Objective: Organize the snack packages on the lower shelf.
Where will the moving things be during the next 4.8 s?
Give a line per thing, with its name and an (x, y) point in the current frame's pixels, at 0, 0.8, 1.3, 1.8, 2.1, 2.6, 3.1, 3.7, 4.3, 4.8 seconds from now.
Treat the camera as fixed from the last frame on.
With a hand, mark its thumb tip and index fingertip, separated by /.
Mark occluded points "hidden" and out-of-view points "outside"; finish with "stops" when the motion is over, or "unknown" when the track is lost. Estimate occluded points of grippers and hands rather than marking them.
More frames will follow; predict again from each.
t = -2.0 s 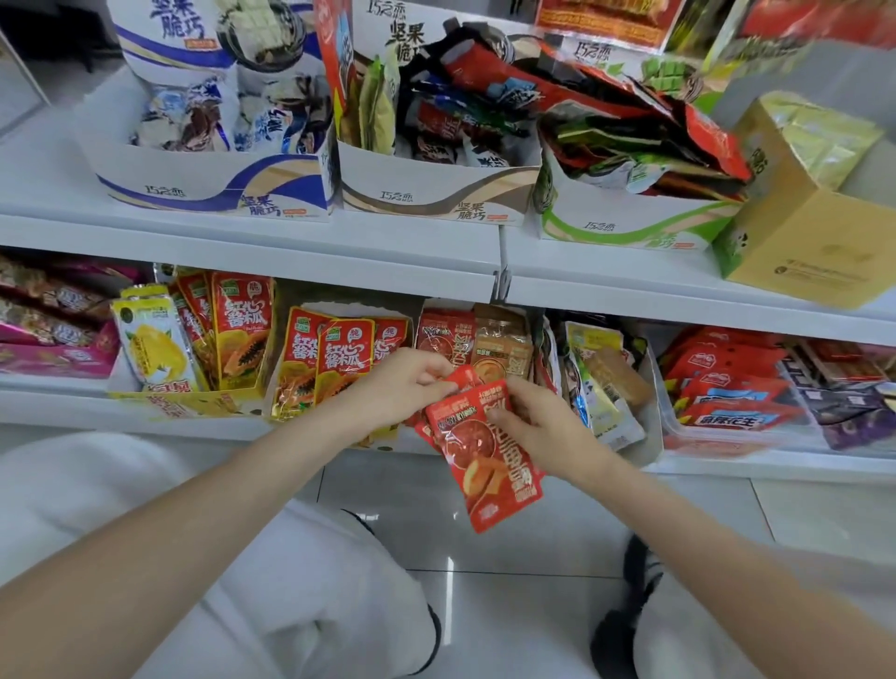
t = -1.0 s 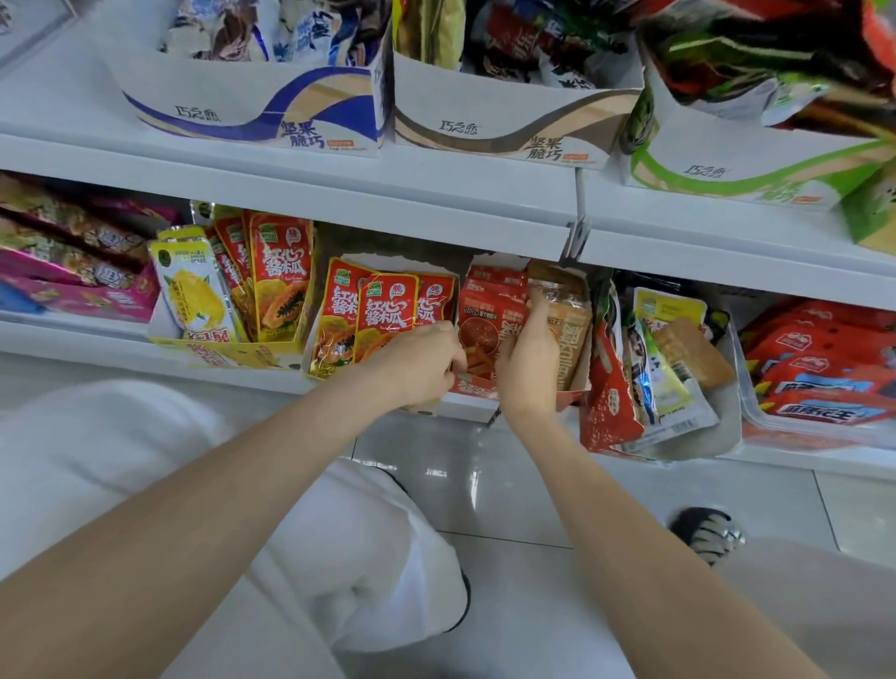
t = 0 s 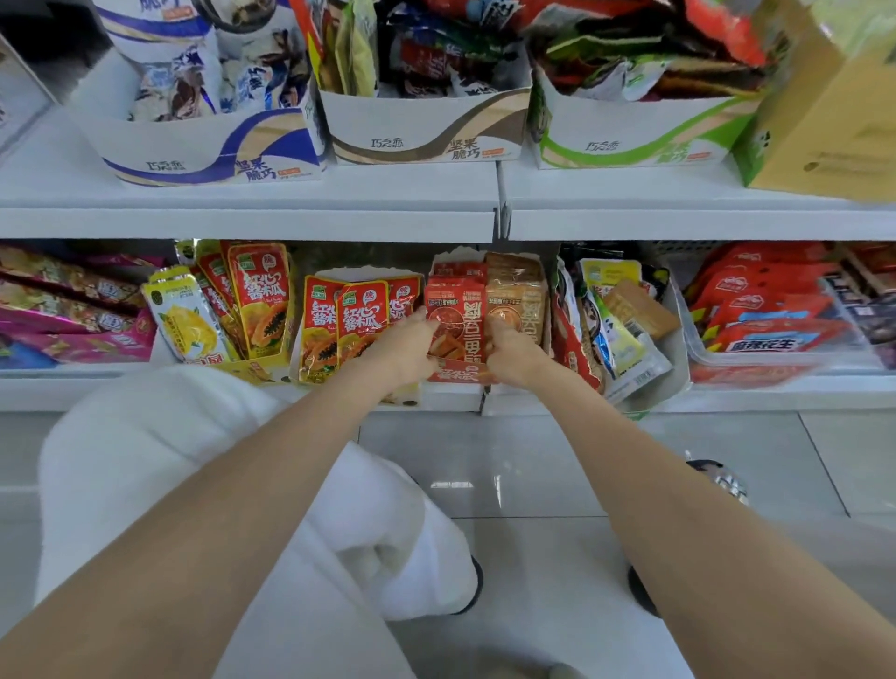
bunch of red spicy peanut bags: (773, 337) (773, 337) (757, 320) (762, 328) (754, 333) (786, 336) outside (825, 317) (831, 328) (783, 355)
left hand: (440, 361)/(444, 315) (666, 304)/(682, 294) (721, 336)/(727, 322) (718, 344)/(727, 304) (701, 302)/(719, 279) (711, 301)/(714, 295) (733, 304)/(759, 260) (765, 315)/(765, 315) (730, 289)/(736, 246) (751, 310)/(773, 282)
right hand: (489, 353)/(479, 326) (823, 346)/(795, 327) (757, 337)/(728, 335) (778, 377)/(776, 363) (790, 338)/(790, 287) (857, 304)/(849, 311) outside outside outside/(894, 319) (858, 360)/(863, 345)

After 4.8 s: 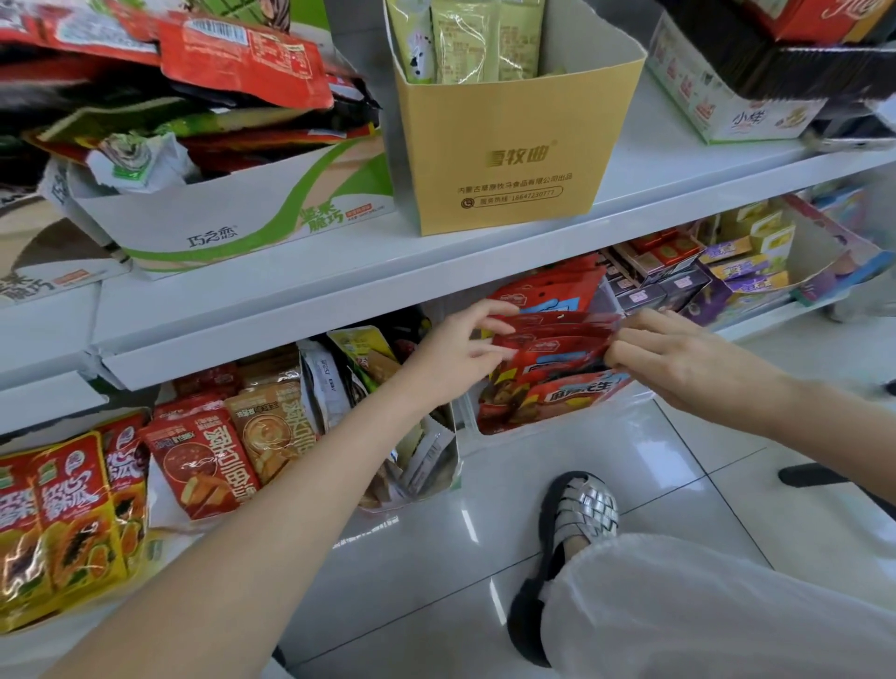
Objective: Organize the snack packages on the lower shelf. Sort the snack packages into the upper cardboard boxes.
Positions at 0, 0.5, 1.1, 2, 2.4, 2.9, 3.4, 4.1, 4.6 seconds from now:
single red sauce-snack packet: hidden hidden hidden (425, 397) (329, 495) (358, 459) (366, 474) (259, 576) (176, 456)
bunch of red spicy peanut bags: (560, 385) (598, 333) (594, 345) (535, 359) (539, 360) (539, 351) (552, 334) stops
left hand: (505, 353)/(521, 312) (493, 375)/(499, 369) (496, 353)/(495, 354) (373, 382)/(375, 397) (293, 433)/(284, 453) (312, 402)/(312, 407) (321, 417)/(323, 420) (216, 483)/(207, 503) (107, 561)/(140, 498)
right hand: (627, 371)/(617, 362) (661, 299)/(653, 302) (659, 303)/(650, 297) (578, 352)/(537, 311) (579, 353)/(533, 304) (593, 342)/(570, 322) (542, 416)/(537, 389) (329, 477)/(339, 402) (235, 408)/(218, 415)

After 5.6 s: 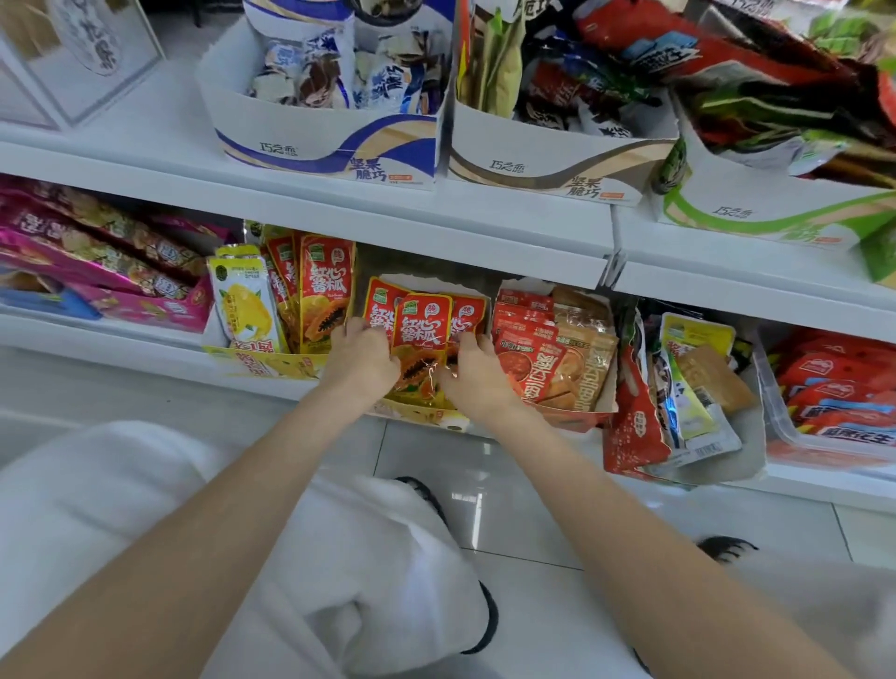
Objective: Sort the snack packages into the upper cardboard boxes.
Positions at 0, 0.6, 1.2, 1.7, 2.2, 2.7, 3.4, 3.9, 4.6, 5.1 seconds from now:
red and yellow papaya packets: (420, 343) (439, 326) (505, 354) (442, 349) (436, 323) (418, 335) (373, 334) (366, 337) (350, 337) (350, 337)
left hand: (392, 351)/(380, 331) (364, 370)/(359, 347) (445, 371)/(401, 319) (414, 377)/(390, 330) (372, 355)/(358, 320) (368, 342)/(368, 322) (385, 358)/(393, 309) (378, 365)/(387, 311) (372, 375)/(381, 311) (378, 366)/(391, 291)
right hand: (435, 367)/(450, 333) (432, 357)/(474, 289) (494, 376)/(534, 338) (446, 372)/(484, 321) (445, 356)/(472, 312) (420, 351)/(460, 307) (418, 360)/(412, 327) (429, 369)/(429, 344) (431, 355)/(459, 307) (436, 351)/(461, 275)

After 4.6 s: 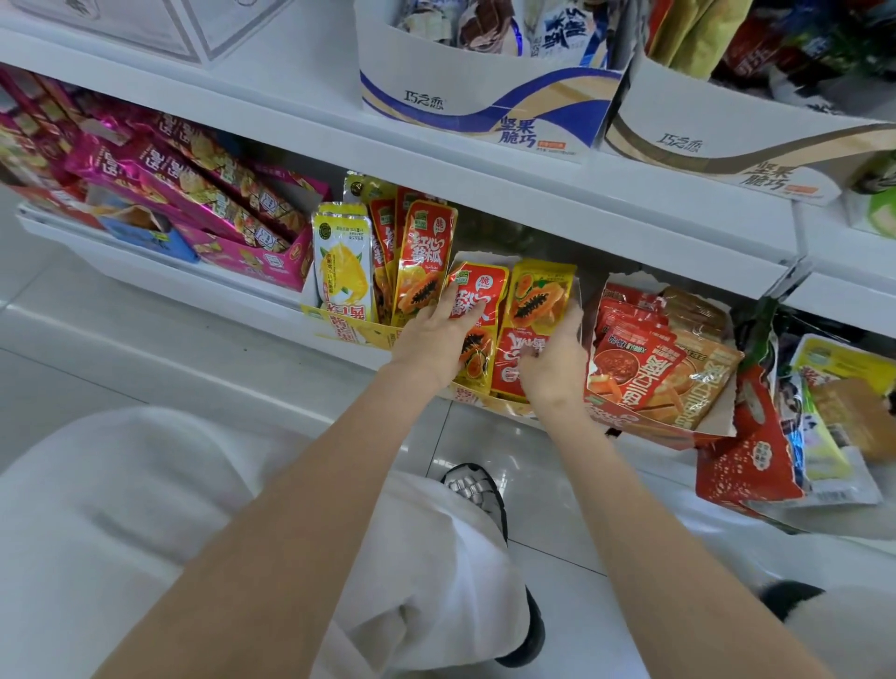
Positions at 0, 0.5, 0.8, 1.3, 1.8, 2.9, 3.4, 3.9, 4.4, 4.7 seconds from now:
red and yellow papaya packets: (532, 325) (532, 314) (534, 317) (528, 337) (518, 340) (518, 340) hidden hidden hidden hidden
red and yellow papaya packets: (423, 259) (423, 259) (423, 259) (423, 259) (418, 249) (564, 333) (527, 332) stops
left hand: (461, 356)/(479, 291) (468, 347)/(494, 270) (472, 354)/(491, 274) (475, 372)/(497, 294) (406, 283)/(397, 260) (464, 347)/(465, 321) (479, 366)/(490, 332) (475, 365)/(485, 339) stops
right hand: (530, 345)/(567, 297) (532, 340)/(573, 262) (531, 350)/(538, 273) (531, 331)/(541, 284) (445, 294)/(431, 251) (553, 341)/(601, 307) (520, 366)/(549, 324) (517, 363)/(549, 329) (507, 354)/(539, 302) (510, 355)/(551, 291)

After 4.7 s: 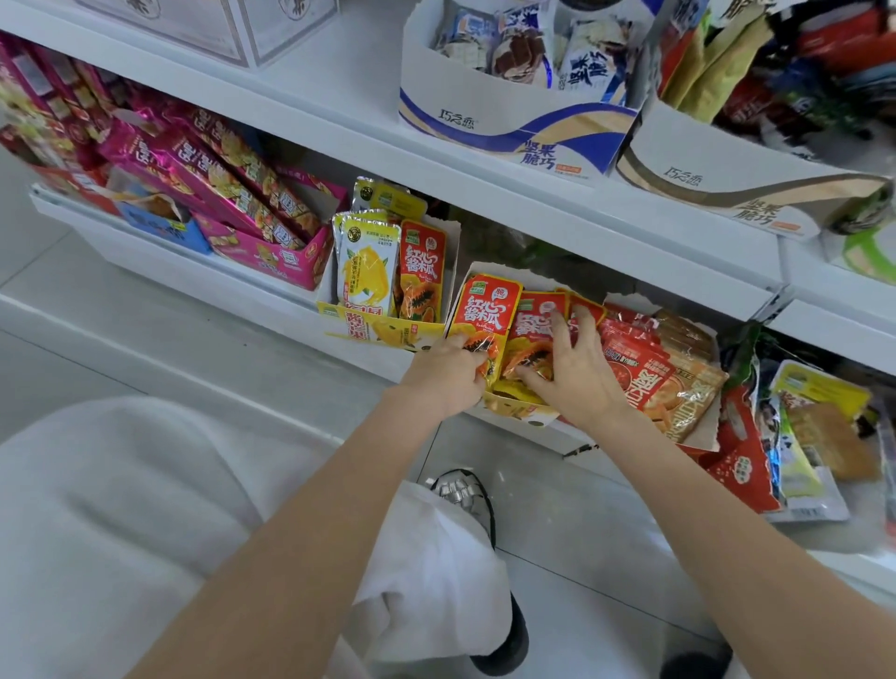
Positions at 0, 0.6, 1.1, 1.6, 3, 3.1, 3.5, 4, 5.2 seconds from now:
red and yellow papaya packets: (535, 339) (555, 328) (534, 342) (519, 306) (519, 306) (519, 306) (519, 306) hidden hidden
red and yellow papaya packets: (421, 270) (421, 270) (421, 270) (425, 257) (394, 259) (383, 261) (383, 243) (560, 332) (546, 319)
left hand: (482, 368)/(485, 345) (483, 369)/(487, 346) (451, 315)/(452, 285) (374, 327)/(387, 270) (333, 294)/(352, 249) (330, 297)/(346, 254) (335, 295)/(347, 253) (413, 306)/(436, 249) (481, 361)/(488, 317)
right hand: (513, 362)/(555, 305) (533, 366)/(552, 322) (509, 331)/(551, 292) (416, 298)/(398, 275) (389, 267)/(413, 244) (388, 275)/(407, 263) (391, 259)/(405, 235) (561, 346)/(589, 314) (542, 364)/(537, 319)

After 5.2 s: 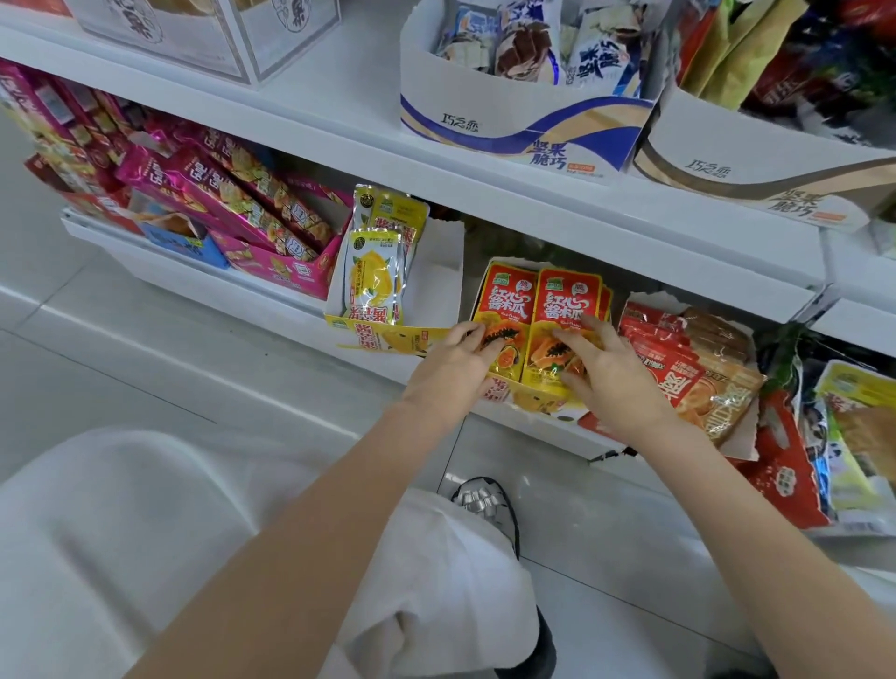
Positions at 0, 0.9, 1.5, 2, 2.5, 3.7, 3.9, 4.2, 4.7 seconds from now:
red and yellow papaya packets: (563, 325) (581, 323) stops
left hand: (496, 369)/(503, 323) (420, 352)/(421, 312) (498, 351)/(520, 306) (728, 173)/(778, 111) outside outside outside outside outside
right hand: (560, 371)/(554, 324) (554, 391)/(567, 392) (654, 405)/(653, 387) outside outside outside unknown

